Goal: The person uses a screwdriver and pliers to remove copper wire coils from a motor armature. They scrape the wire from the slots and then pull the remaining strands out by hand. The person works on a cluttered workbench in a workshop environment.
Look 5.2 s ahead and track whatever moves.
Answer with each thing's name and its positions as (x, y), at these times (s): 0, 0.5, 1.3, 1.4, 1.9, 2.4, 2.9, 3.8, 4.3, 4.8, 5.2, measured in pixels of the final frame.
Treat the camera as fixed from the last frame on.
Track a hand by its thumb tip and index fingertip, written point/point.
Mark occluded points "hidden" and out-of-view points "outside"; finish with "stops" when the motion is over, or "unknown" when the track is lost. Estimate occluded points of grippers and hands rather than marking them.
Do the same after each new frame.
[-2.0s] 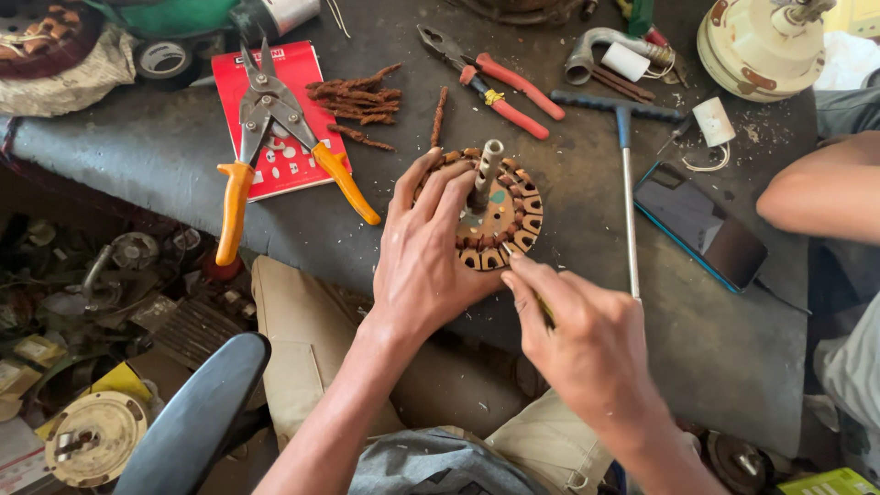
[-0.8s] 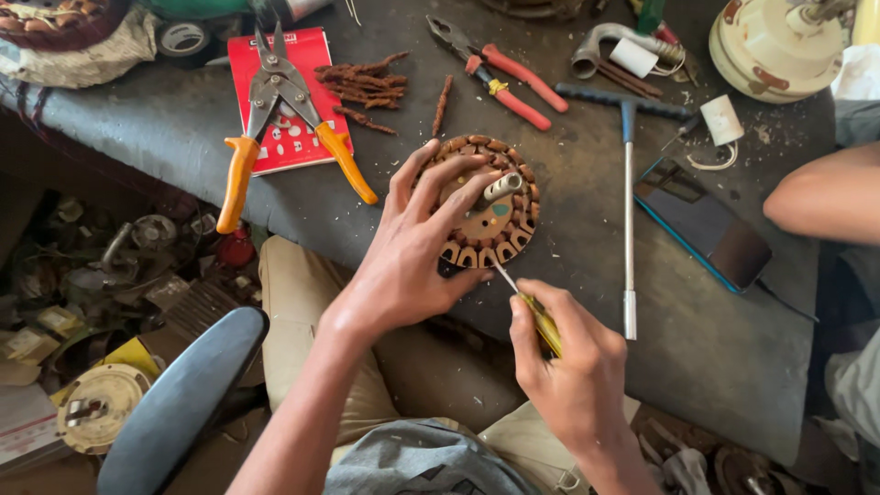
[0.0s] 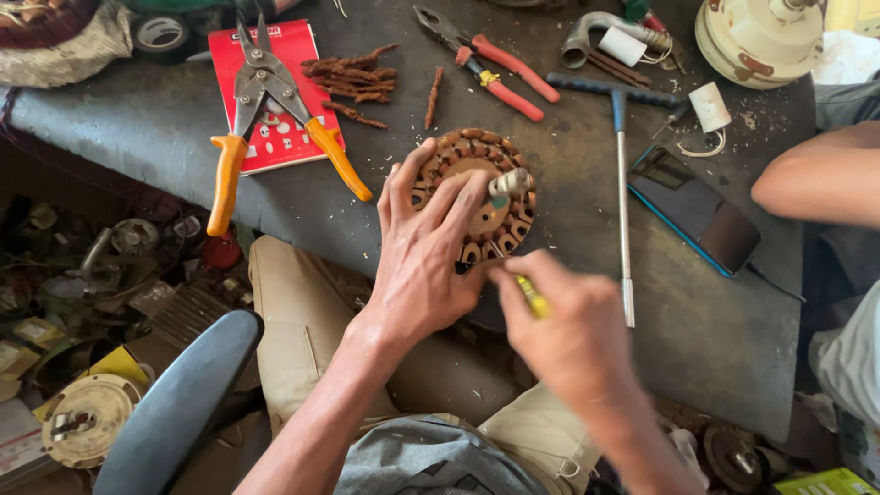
round motor armature with copper coils: (473, 197) (480, 176) (485, 176) (487, 175) (486, 173) (487, 176) (489, 175) (485, 177) (488, 181) (488, 178) (479, 174)
yellow-handled screwdriver: (525, 286) (554, 284) (538, 254) (540, 251) (570, 256) (554, 241) (547, 237) (585, 235) (558, 234) (568, 246) (577, 256)
left hand: (484, 270)/(488, 175) (503, 260)/(476, 142) (519, 228)/(478, 134) (520, 225)/(485, 129) (525, 229)/(478, 132) (519, 236)/(490, 138) (518, 231)/(496, 132) (520, 239)/(486, 135) (515, 241)/(500, 144) (510, 240)/(516, 148) (486, 249)/(496, 137)
right hand: (494, 274)/(506, 264) (536, 284)/(545, 259) (519, 238)/(526, 220) (519, 238)/(529, 221) (542, 251)/(550, 223) (538, 243)/(541, 218) (529, 241)/(532, 221) (562, 236)/(563, 218) (547, 239)/(544, 216) (539, 224)/(543, 200) (568, 265)/(582, 232)

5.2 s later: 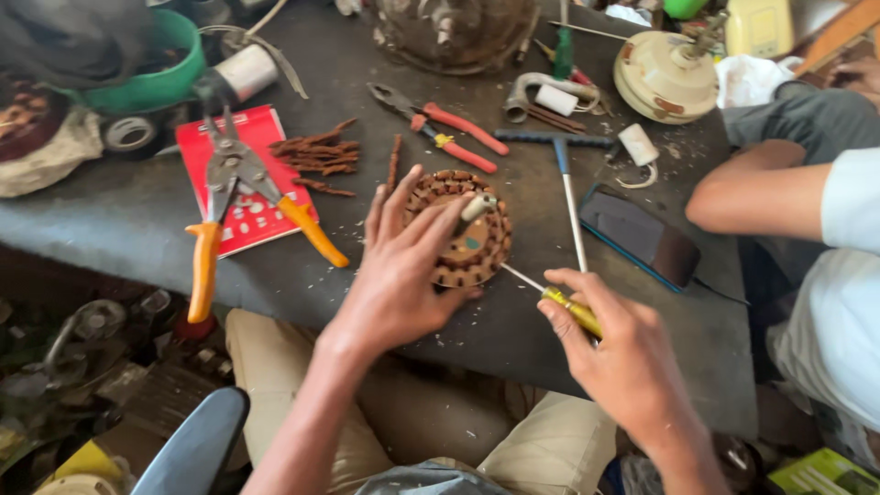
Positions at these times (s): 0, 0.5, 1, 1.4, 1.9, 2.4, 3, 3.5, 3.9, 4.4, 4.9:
round motor armature with copper coils: (455, 228) (469, 226) (477, 224) (479, 223) (481, 224) (480, 222) (482, 228) (475, 225) stops
yellow-handled screwdriver: (553, 296) (539, 308) (516, 300) (551, 263) (547, 295) (531, 290) (529, 290) (523, 284) (546, 295) (541, 284) (524, 283)
left hand: (469, 295)/(467, 195) (492, 293)/(482, 191) (501, 286)/(492, 185) (497, 282)/(492, 190) (498, 286)/(492, 192) (498, 279)/(492, 193) (498, 286)/(491, 197) (494, 283)/(485, 194) (493, 287)/(486, 186) (478, 291)/(489, 189) (505, 280)/(484, 190)
right hand: (546, 306)/(555, 273) (523, 304)/(532, 288) (506, 303)/(516, 288) (520, 262)/(525, 254) (531, 293)/(537, 276) (515, 285)/(521, 275) (523, 297)/(526, 276) (514, 288)/(514, 275) (530, 288)/(530, 270) (531, 281)/(531, 270) (522, 287)/(520, 276)

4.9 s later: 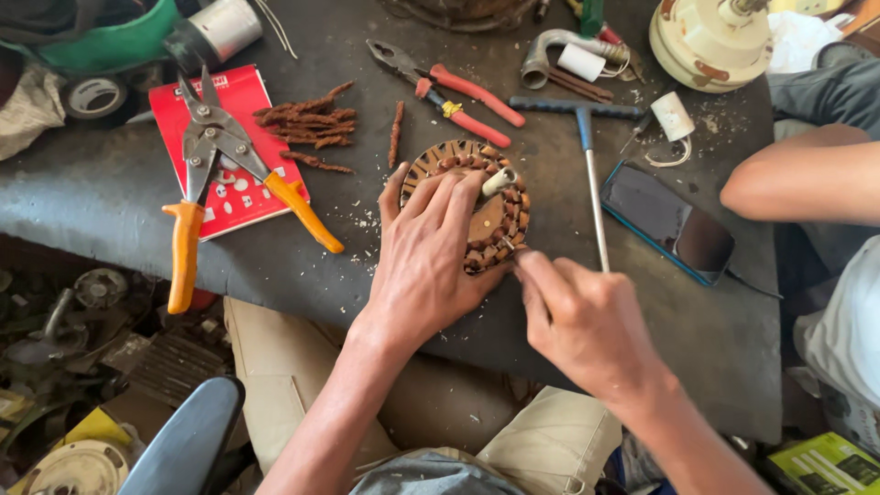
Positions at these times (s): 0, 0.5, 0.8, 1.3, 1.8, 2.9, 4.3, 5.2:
yellow-handled screwdriver: (528, 271) (543, 266) (528, 273) (526, 270) (535, 269) (538, 286) (538, 264) (562, 253)
left hand: (507, 268)/(483, 169) (502, 269)/(480, 169) (504, 269)/(476, 172) (497, 271)/(476, 168) (504, 272)/(467, 167) (471, 282)/(490, 168) (513, 269)/(494, 171) (504, 266)/(490, 166)
right hand: (525, 276)/(523, 264) (523, 259)/(524, 248) (527, 272)/(520, 255) (526, 276)/(516, 255) (518, 274)/(515, 254) (528, 291)/(529, 269) (534, 274)/(532, 258) (544, 253)/(543, 236)

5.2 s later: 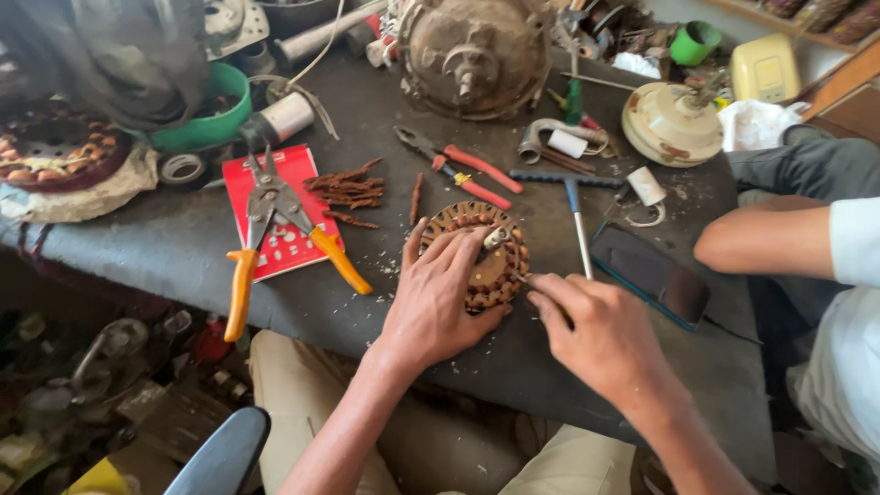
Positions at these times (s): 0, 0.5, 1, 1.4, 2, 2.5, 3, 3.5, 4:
yellow-handled screwdriver: (551, 300) (543, 299) (544, 291) (541, 298) (563, 313) (577, 369) (555, 383) (553, 377) (569, 335)
left hand: (502, 311)/(488, 225) (497, 315)/(487, 227) (498, 311)/(486, 226) (499, 308)/(483, 224) (486, 319)/(483, 226) (491, 334)/(482, 216) (516, 296)/(427, 184) (489, 275)/(407, 178) (451, 226)/(475, 194)
right hand: (536, 299)/(535, 285) (534, 304)/(529, 287) (532, 293)/(529, 279) (532, 296)/(527, 283) (548, 315)/(549, 301) (562, 370)/(567, 346) (548, 388)/(550, 371) (550, 385)/(552, 365) (563, 347)/(564, 320)

